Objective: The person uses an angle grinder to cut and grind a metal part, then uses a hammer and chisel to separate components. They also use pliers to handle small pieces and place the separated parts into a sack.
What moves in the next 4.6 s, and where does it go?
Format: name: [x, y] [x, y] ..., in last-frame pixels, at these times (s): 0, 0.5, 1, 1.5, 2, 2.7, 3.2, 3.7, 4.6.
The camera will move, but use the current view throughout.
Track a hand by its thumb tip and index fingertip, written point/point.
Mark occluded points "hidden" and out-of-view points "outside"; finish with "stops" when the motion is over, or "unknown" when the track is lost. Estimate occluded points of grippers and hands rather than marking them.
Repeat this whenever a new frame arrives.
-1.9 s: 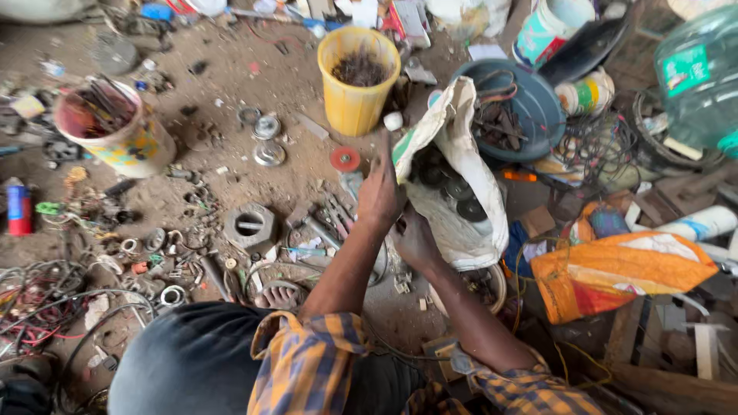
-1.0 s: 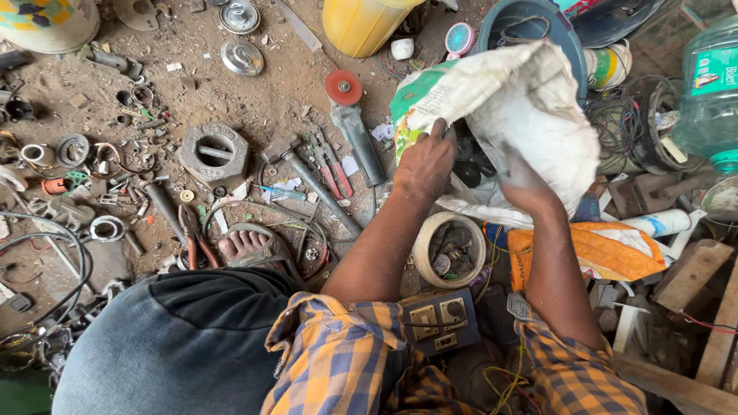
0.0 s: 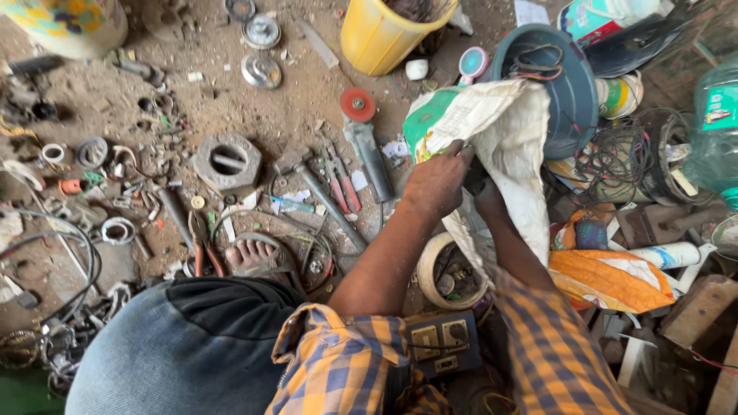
white and green woven sack: [484, 161] [475, 169] [451, 161] stops
round metal part with a central hub: hidden [480, 157] [276, 175] [125, 307] [132, 290] [147, 266] [166, 280] [145, 273] [222, 254]
left hand: [449, 186]/[464, 156] [450, 110]/[455, 78] [2, 217]/[167, 68] [44, 304]/[112, 242] [102, 281]/[152, 234] [125, 304]/[69, 243] [133, 323]/[89, 261] [110, 329]/[94, 252] [187, 257]/[242, 233]
right hand: [466, 179]/[467, 167] [502, 169]/[497, 144] [310, 225]/[305, 136] [171, 326]/[79, 290] [184, 302]/[131, 265] [227, 247]/[184, 217] [240, 264]/[201, 234] [219, 265]/[187, 228] [261, 265]/[209, 244]

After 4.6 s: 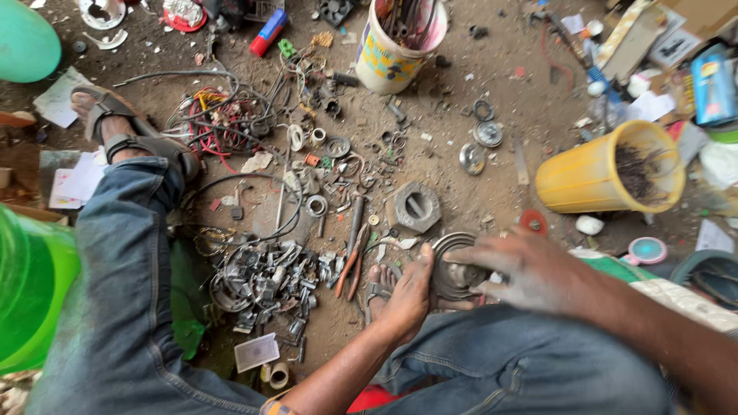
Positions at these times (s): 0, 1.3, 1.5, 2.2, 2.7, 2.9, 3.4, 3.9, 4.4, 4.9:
round metal part with a central hub: [458, 266] [431, 202] [431, 202] [431, 202] [431, 202] [433, 203] [429, 204] stops
angle grinder with red disc: [528, 229] [521, 272] [527, 265] [506, 248] [499, 248] [487, 252] [478, 247] [477, 245] stops
left hand: [423, 249]/[458, 257] [413, 280]/[411, 277] [449, 289]/[443, 278] [467, 319]/[468, 281] [419, 242]/[410, 219] [425, 235]/[424, 181] [419, 233]/[427, 185] [419, 234]/[427, 187] [419, 230]/[426, 186] [414, 215]/[427, 186]
right hand: [486, 295]/[453, 253] [503, 274]/[513, 274] [514, 274]/[513, 266] [495, 261]/[487, 250] [482, 271]/[505, 247] [475, 278]/[496, 245] [469, 274]/[490, 239] [468, 272]/[490, 236] [463, 272]/[492, 236] [461, 274]/[493, 237]

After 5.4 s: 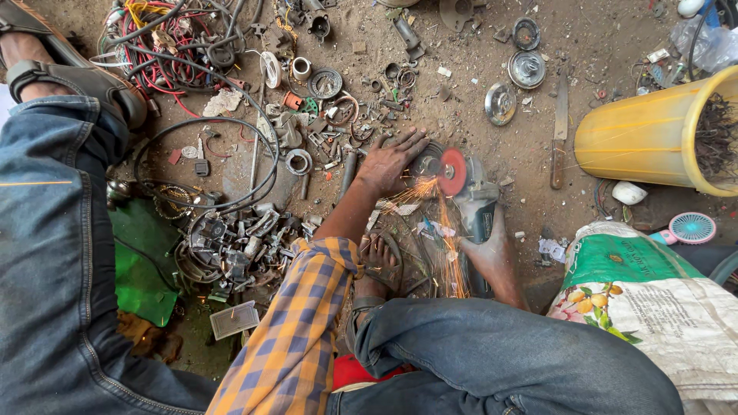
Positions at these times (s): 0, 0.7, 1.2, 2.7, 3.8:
angle grinder with red disc: [475, 207] [474, 209] [478, 215] [507, 238] [483, 217]
left hand: [409, 188]/[425, 138] [415, 189]/[427, 135] [413, 187]/[428, 136] [424, 167]/[442, 155] [433, 176]/[443, 161]
right hand: [459, 240]/[498, 202] [459, 241]/[497, 202] [462, 246]/[499, 208] [486, 270]/[514, 242] [468, 252]/[501, 215]

